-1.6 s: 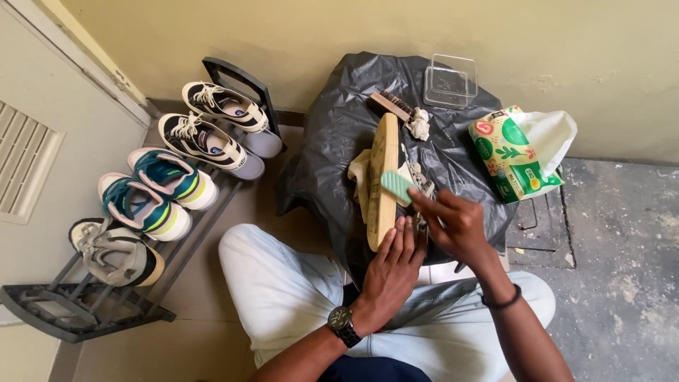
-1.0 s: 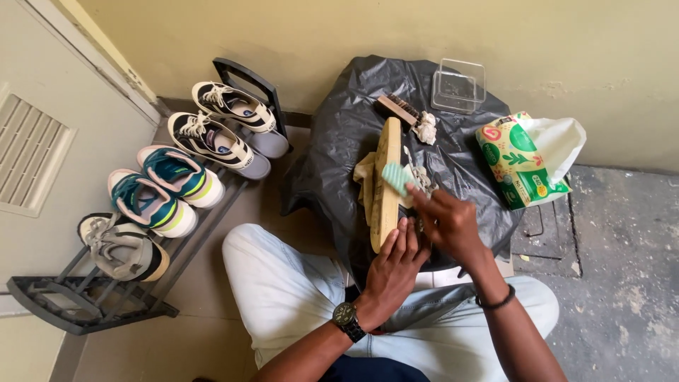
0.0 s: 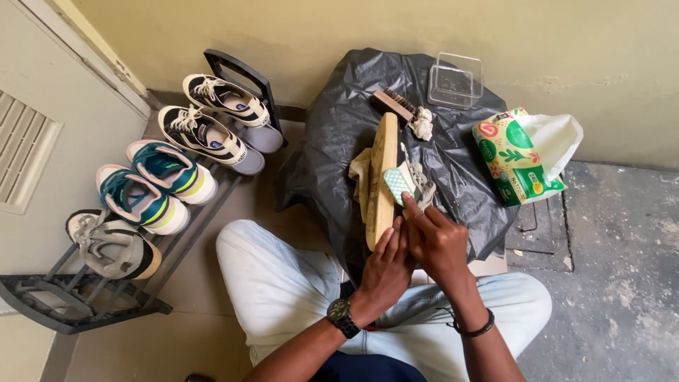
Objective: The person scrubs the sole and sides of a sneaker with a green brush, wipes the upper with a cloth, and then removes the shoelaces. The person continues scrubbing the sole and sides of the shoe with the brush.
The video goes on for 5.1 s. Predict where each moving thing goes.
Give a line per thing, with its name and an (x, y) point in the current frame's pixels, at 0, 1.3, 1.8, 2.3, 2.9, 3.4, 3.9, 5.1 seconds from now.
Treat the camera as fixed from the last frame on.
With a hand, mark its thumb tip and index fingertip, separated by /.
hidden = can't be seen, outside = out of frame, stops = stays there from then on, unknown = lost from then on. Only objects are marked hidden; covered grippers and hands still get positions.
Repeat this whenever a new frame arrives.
green scrub brush: (399, 187) (389, 222) (392, 208) (400, 146) (396, 215) (397, 117) (398, 188) (387, 104)
left hand: (416, 256)/(420, 228) (397, 243)/(368, 216) (389, 237)/(372, 214) (402, 242)/(376, 213) (392, 243)/(374, 213) (404, 242)/(372, 212) (400, 241)/(373, 213) (399, 239)/(368, 210)
right hand: (410, 214)/(405, 194) (393, 251)/(394, 231) (393, 241)/(396, 220) (400, 176)/(399, 157) (396, 247)/(396, 228) (397, 143)/(397, 130) (397, 219)/(396, 200) (390, 124)/(393, 121)

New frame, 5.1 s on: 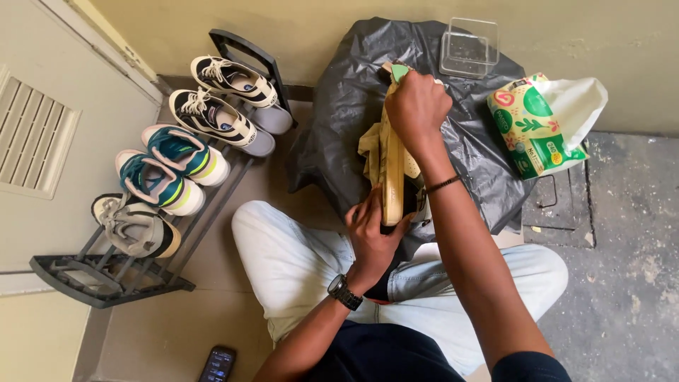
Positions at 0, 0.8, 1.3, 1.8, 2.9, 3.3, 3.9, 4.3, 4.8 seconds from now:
green scrub brush: (399, 74) (405, 94) (403, 127) (401, 104) (401, 89) (406, 156) (402, 114) (420, 187) (412, 114)
right hand: (402, 96)/(406, 93) (403, 121)/(405, 106) (404, 159)/(402, 141) (403, 133)/(404, 114) (404, 116)/(401, 101) (411, 187)/(407, 170) (408, 140)/(407, 122) (424, 217)/(422, 197) (409, 140)/(409, 128)

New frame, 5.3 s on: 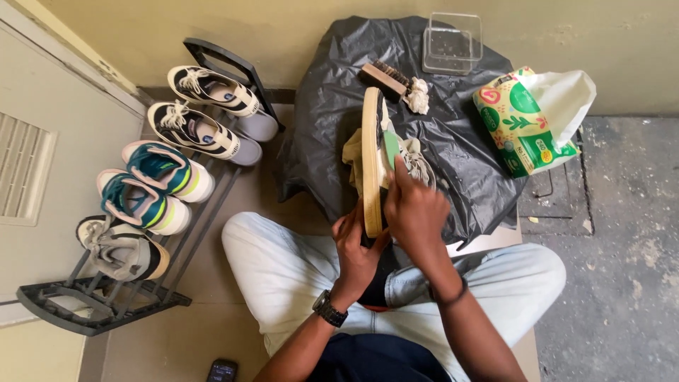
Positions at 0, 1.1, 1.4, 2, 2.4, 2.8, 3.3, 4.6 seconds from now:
green scrub brush: (392, 149) (386, 94) (390, 154) (380, 98) (396, 205) (381, 123) (401, 218) (397, 118)
right hand: (388, 175)/(392, 160) (386, 108)/(389, 109) (386, 184)/(391, 168) (382, 126)/(384, 118) (399, 237)/(401, 215) (382, 149)/(386, 134) (405, 250)/(407, 227) (395, 134)/(400, 130)

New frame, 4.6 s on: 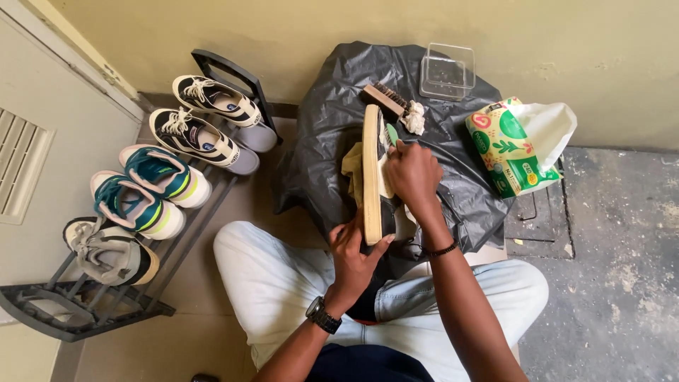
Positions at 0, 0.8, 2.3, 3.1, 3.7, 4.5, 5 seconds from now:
green scrub brush: (392, 135) (386, 123) (390, 247) (389, 249) (411, 214) (458, 75) (449, 72)
left hand: (393, 237)/(362, 206) (393, 237)/(364, 207) (385, 243)/(360, 205) (385, 244)/(361, 207) (382, 241)/(359, 203) (397, 251)/(357, 204) (392, 248)/(360, 204)
right hand: (390, 150)/(394, 146) (383, 140)/(386, 136) (394, 274)/(397, 256) (392, 276)/(394, 258) (409, 245)/(414, 225) (458, 90)/(458, 80) (463, 81)/(466, 87)

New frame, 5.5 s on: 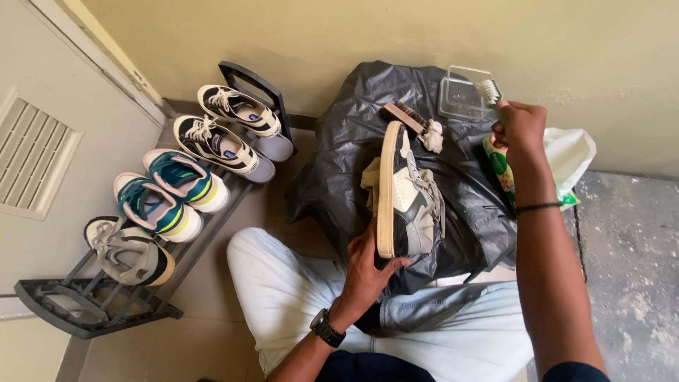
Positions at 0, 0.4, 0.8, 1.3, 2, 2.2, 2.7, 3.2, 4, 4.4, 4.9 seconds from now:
green scrub brush: (493, 94) (437, 204) (430, 256) (421, 209) (421, 185) (421, 230) (427, 186) (430, 250) (408, 258) (423, 192) (429, 231)
right hand: (499, 104)/(497, 115) (448, 225)/(447, 209) (432, 287)/(431, 267) (420, 241)/(421, 222) (421, 209)/(423, 190) (416, 263)/(425, 242) (430, 206)/(431, 193) (424, 282)/(429, 261) (406, 289)/(412, 269) (417, 221)/(419, 203) (425, 262)/(431, 242)

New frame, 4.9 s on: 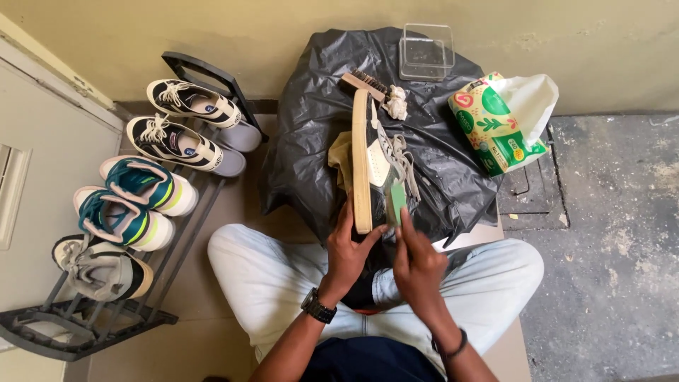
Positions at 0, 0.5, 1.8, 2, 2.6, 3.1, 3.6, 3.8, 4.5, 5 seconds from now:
gray, black and white sneaker with tan sole: (377, 166) (379, 167) (391, 180) (391, 177) (388, 177) (376, 170) (367, 164) (365, 167) (365, 154) (382, 154)
green scrub brush: (399, 202) (403, 211) (431, 149) (435, 180) (432, 163) (421, 149) (419, 186) (416, 164) (387, 172) (388, 180)
left hand: (384, 225)/(348, 187) (384, 226)/(347, 188) (396, 221)/(389, 190) (392, 221)/(383, 185) (395, 217)/(375, 174) (378, 205)/(350, 160) (369, 194)/(334, 146) (370, 197)/(336, 148) (366, 186)/(330, 132) (373, 190)/(352, 134)
right hand: (399, 234)/(401, 213) (404, 241)/(406, 223) (436, 184)/(441, 156) (430, 219)/(444, 198) (431, 208)/(443, 185) (423, 190)/(433, 167) (418, 223)/(420, 198) (419, 204)/(420, 181) (395, 209)/(391, 184) (390, 214)/(395, 198)

